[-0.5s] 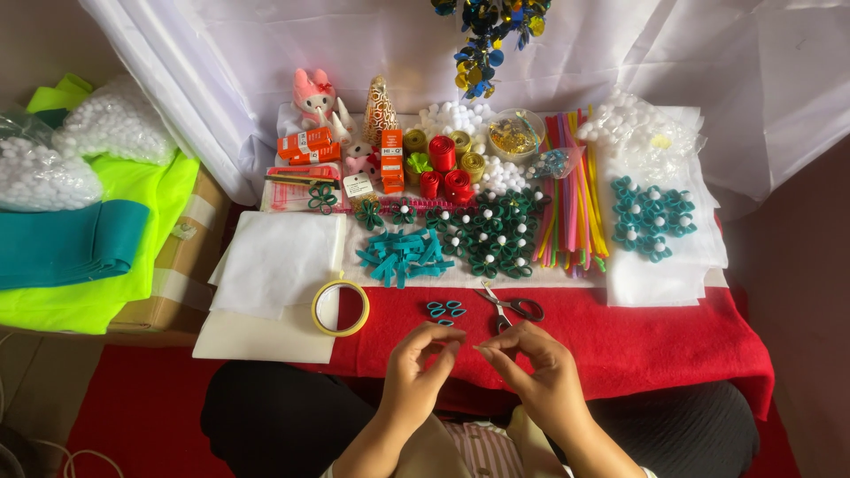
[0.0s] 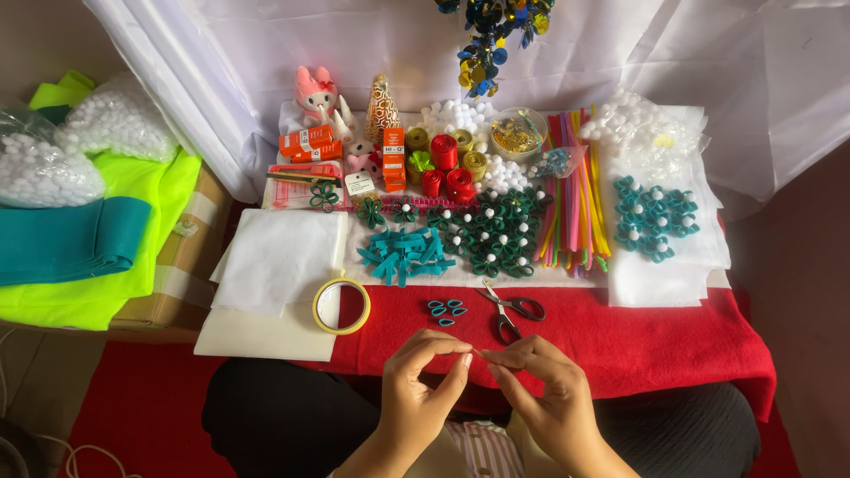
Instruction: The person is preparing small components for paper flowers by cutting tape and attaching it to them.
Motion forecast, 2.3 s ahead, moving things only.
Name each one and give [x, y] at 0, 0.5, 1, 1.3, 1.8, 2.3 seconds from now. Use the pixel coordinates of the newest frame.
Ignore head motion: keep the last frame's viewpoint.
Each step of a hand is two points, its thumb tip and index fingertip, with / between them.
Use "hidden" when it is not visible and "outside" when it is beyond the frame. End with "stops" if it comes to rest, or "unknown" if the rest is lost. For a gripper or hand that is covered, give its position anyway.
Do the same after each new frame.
small strip of tape: [475, 352] [480, 360] [484, 370] [482, 369] [484, 374] [485, 364]
left hand: [466, 363]/[468, 352] [474, 373]/[475, 360] [481, 383]/[478, 372] [480, 381]/[477, 371] [477, 384]/[476, 376] [475, 373]/[475, 368]
right hand: [495, 376]/[484, 361] [498, 387]/[489, 363] [498, 394]/[491, 375] [493, 388]/[490, 378] [503, 396]/[492, 380] [509, 384]/[499, 368]

